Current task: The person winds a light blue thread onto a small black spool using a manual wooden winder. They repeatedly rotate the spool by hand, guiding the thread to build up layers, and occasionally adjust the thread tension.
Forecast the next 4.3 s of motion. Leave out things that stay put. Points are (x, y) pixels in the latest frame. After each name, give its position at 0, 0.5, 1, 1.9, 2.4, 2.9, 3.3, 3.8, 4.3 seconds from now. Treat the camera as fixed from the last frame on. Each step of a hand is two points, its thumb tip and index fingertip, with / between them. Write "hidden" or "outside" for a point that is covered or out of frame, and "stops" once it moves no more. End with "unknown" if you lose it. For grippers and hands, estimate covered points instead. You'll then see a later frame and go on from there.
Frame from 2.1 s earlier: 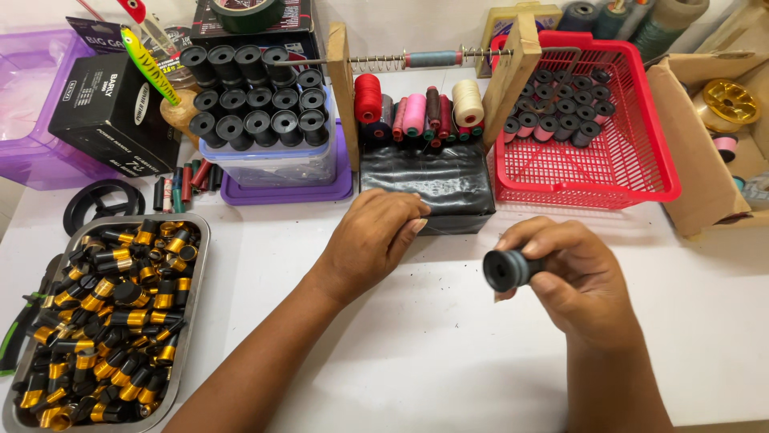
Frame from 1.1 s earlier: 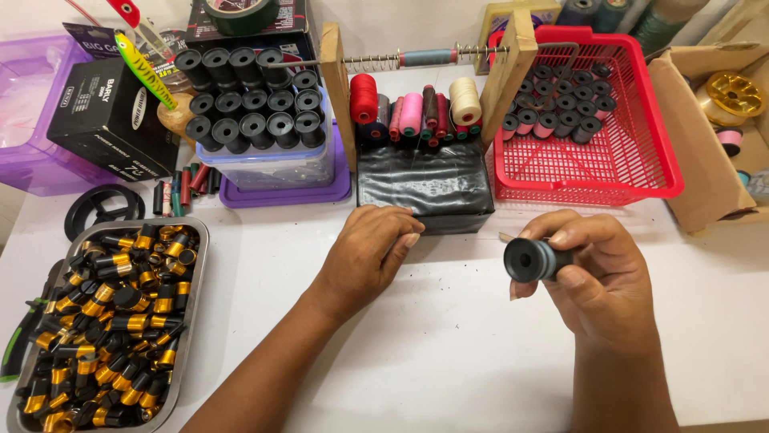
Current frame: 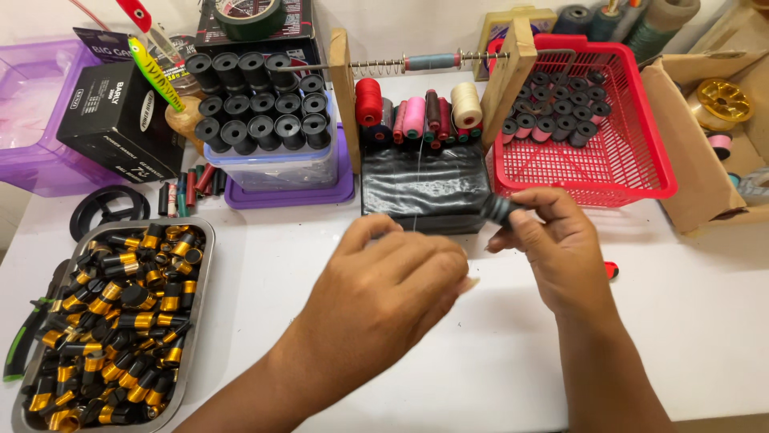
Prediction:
small black spool with light blue thread: (503, 212) (461, 257) (491, 294) (540, 201) (485, 225) (477, 227) (453, 232) (426, 228) (519, 299)
left hand: (469, 275)/(454, 275) (429, 181)/(425, 184) (425, 188)/(419, 192) (458, 294)/(457, 291) (476, 214)/(471, 218) (453, 223)/(449, 225) (407, 180)/(400, 180) (328, 138)/(331, 142) (398, 172)/(392, 180)
right hand: (517, 215)/(517, 202) (470, 274)/(467, 249) (507, 304)/(504, 278) (564, 204)/(560, 194) (496, 234)/(501, 217) (490, 228)/(488, 220) (460, 247)/(460, 219) (438, 249)/(431, 219) (536, 322)/(529, 284)

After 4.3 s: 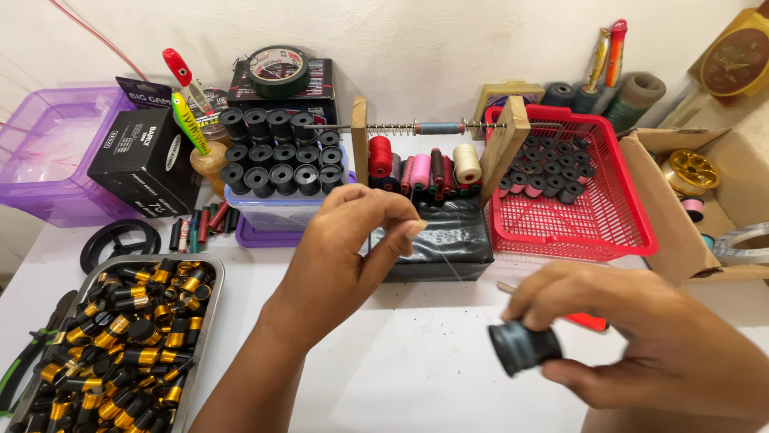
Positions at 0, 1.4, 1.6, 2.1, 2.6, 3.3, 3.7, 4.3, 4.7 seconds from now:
small black spool with light blue thread: (524, 346) (452, 249) (443, 262) (437, 258) (435, 258) (451, 260) (478, 227) (473, 219) (471, 218)
left hand: (417, 226)/(410, 232) (421, 239)/(415, 239) (417, 228)/(416, 228) (410, 221)/(406, 227) (406, 217)/(405, 225) (417, 215)/(412, 227) (447, 247)/(452, 225) (448, 246)/(450, 209) (446, 244)/(448, 206)
right hand: (541, 369)/(533, 332) (462, 267)/(460, 237) (454, 283)/(450, 252) (445, 280)/(428, 247) (444, 278)/(432, 251) (465, 278)/(456, 244) (497, 240)/(484, 214) (477, 233)/(474, 207) (473, 229)/(472, 206)

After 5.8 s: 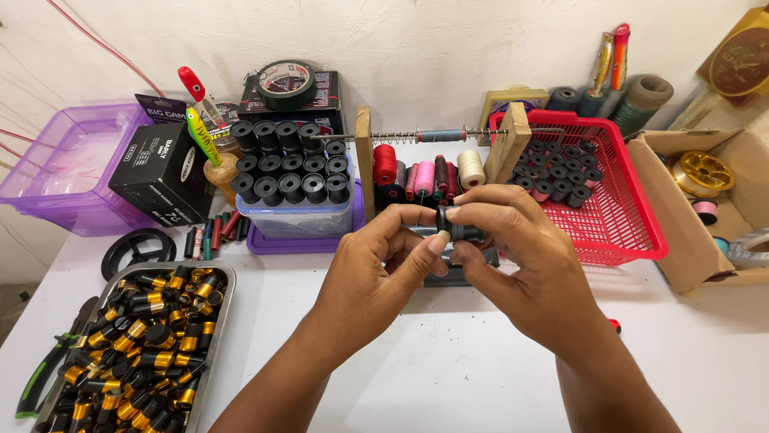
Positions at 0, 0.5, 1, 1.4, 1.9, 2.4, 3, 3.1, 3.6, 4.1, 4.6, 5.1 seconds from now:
small black spool with light blue thread: (459, 224) (460, 224) (463, 217) (469, 205) (477, 204) (474, 200) (474, 201) (471, 203) (473, 206) (454, 225) (452, 229) (442, 231)
left hand: (443, 242)/(441, 228) (445, 245)/(443, 230) (447, 243)/(446, 233) (445, 253)/(445, 250) (456, 271)/(458, 268) (457, 270)/(457, 266) (454, 266)/(458, 265) (451, 262)/(453, 258) (447, 264)/(451, 264) (420, 229)/(429, 224) (414, 224)/(423, 224) (398, 205)/(410, 214)
right hand: (459, 246)/(454, 219) (461, 239)/(456, 218) (474, 237)/(466, 203) (485, 215)/(474, 192) (474, 217)/(480, 188) (493, 205)/(481, 183) (496, 208)/(479, 186) (486, 218)/(476, 186) (490, 216)/(472, 190) (470, 221)/(453, 207) (447, 248)/(448, 215) (461, 234)/(442, 212)

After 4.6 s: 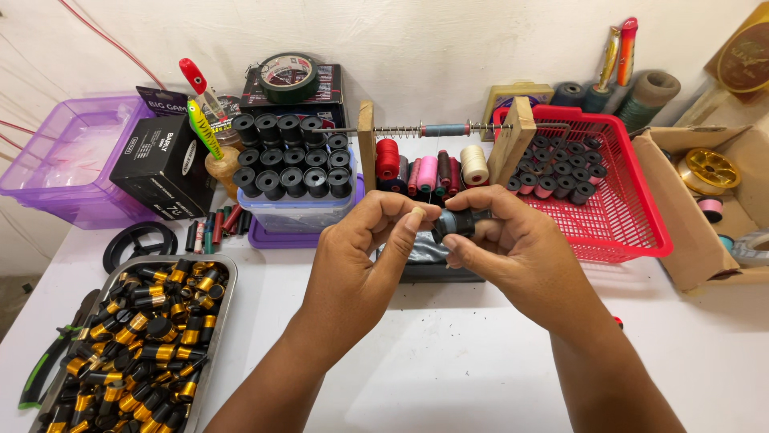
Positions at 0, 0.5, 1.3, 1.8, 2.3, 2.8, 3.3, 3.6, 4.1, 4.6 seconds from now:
small black spool with light blue thread: (454, 225) (444, 226) (444, 227) (444, 232) (446, 231) (440, 235) (437, 239) (437, 239) (435, 241) (446, 248)
left hand: (416, 219)/(425, 220) (400, 200)/(412, 210) (397, 195)/(406, 204) (387, 187)/(394, 198) (381, 193)/(389, 201) (374, 184)/(385, 190) (373, 183)/(384, 186) (371, 184)/(382, 187) (368, 181)/(379, 185) (382, 184)/(394, 189)
right hand: (449, 244)/(450, 211) (463, 230)/(444, 208) (449, 247)/(442, 212) (461, 240)/(444, 220) (442, 256)/(442, 220) (445, 260)/(435, 220) (452, 243)/(429, 221) (437, 272)/(429, 226) (447, 264)/(431, 227) (475, 258)/(452, 230)

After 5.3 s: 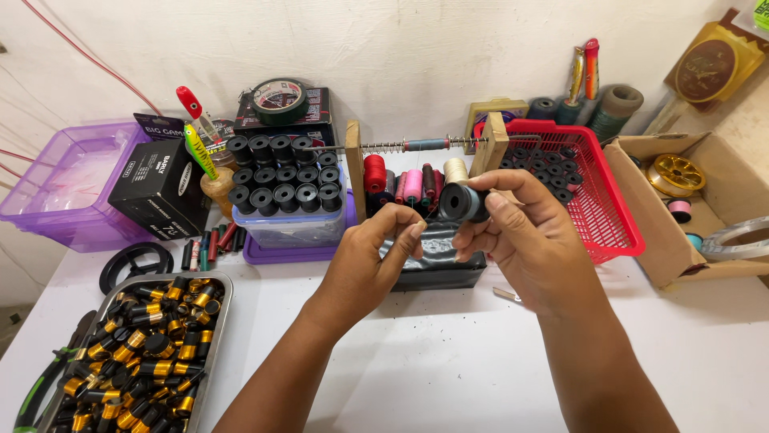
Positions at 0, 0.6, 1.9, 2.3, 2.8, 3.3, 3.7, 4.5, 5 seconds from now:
small black spool with light blue thread: (464, 202) (476, 185) (472, 184) (457, 219) (439, 241) (435, 258) (468, 304) (611, 173) (505, 201)
left hand: (421, 229)/(422, 236) (428, 237)/(429, 246) (434, 259)/(432, 262) (422, 256)/(419, 261) (412, 251)/(407, 253) (395, 232)/(392, 235) (427, 252)/(411, 250) (456, 344)/(445, 300) (421, 325)/(420, 320)
right hand: (494, 201)/(476, 187) (485, 196)/(487, 173) (490, 192)/(476, 169) (470, 221)/(457, 207) (452, 236)/(445, 231) (446, 252)/(439, 249) (488, 313)/(470, 289) (649, 170)/(628, 161) (522, 201)/(514, 190)

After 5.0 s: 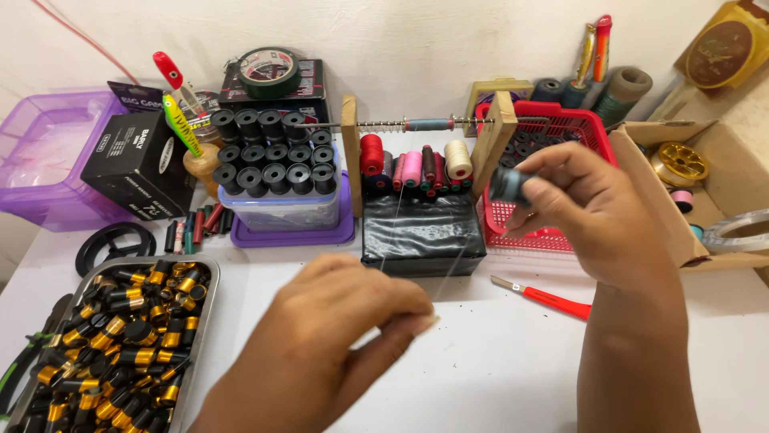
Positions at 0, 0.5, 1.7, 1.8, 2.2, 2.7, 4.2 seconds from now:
small black spool with light blue thread: (512, 186) (415, 274) (722, 173) (702, 157) (575, 147) (447, 214) (480, 326)
left hand: (425, 322)/(424, 316) (317, 185)/(323, 190) (457, 281)/(451, 257) (464, 302)/(458, 263) (472, 369)/(471, 301) (364, 243)/(365, 232) (350, 184)/(360, 183)
right hand: (530, 187)/(523, 175) (424, 287)/(416, 269) (745, 208)/(707, 186) (739, 192)/(673, 169) (605, 139)/(597, 136) (456, 214)/(452, 205) (510, 338)/(489, 313)

